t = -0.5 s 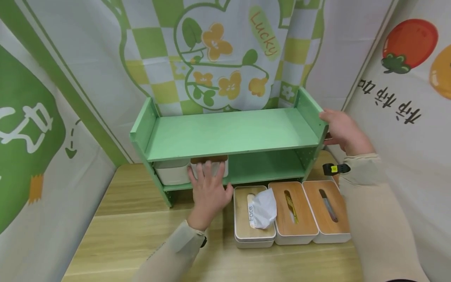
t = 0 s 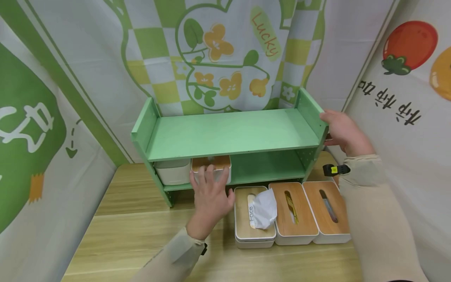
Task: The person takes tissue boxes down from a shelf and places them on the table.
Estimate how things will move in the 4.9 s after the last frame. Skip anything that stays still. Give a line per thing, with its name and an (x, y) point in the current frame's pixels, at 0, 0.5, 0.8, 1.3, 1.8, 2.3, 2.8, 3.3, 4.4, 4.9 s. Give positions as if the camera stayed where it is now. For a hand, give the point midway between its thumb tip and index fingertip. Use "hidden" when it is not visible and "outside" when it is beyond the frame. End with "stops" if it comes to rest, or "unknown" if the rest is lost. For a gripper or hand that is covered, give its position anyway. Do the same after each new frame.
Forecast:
white tissue box with orange wooden lid: (211, 167) (212, 167) (212, 169) (213, 172) (213, 173) (213, 174) (213, 175) (212, 177) (201, 209) (200, 223)
left hand: (222, 178) (223, 182) (223, 186) (224, 191) (221, 191) (186, 180) (189, 181) (189, 178) (174, 210) (177, 223)

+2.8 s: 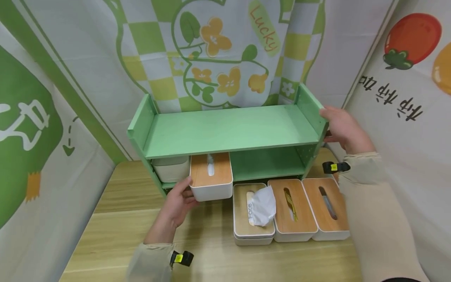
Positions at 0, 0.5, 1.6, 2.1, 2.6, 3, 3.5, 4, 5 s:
white tissue box with orange wooden lid: (211, 172) (211, 174) (199, 206) (199, 220) (203, 217) (206, 215) (211, 214) (214, 213) (217, 215)
left hand: (187, 178) (187, 176) (172, 208) (175, 221) (181, 220) (184, 219) (189, 218) (194, 219) (190, 211)

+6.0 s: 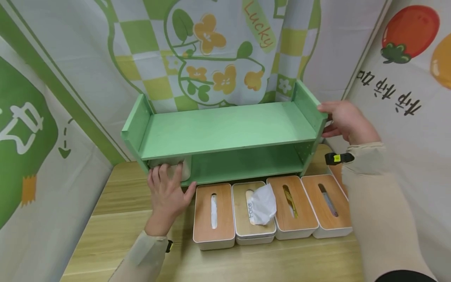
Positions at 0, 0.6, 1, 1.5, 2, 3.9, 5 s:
cream plastic tissue box: (171, 168) (173, 169) (174, 172) (173, 172) (173, 173) (148, 228) (165, 227)
left hand: (183, 173) (183, 180) (181, 185) (176, 184) (153, 180) (126, 231) (144, 232)

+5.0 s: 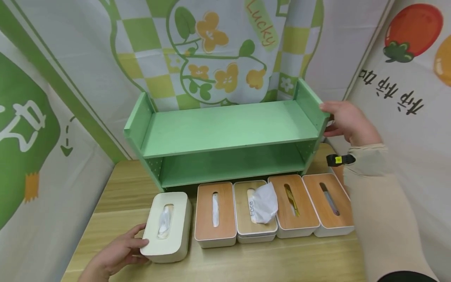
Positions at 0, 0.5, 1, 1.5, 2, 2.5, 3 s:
cream plastic tissue box: (166, 225) (175, 222) (178, 220) (178, 220) (177, 220) (177, 220) hidden
left hand: (146, 230) (155, 226) stops

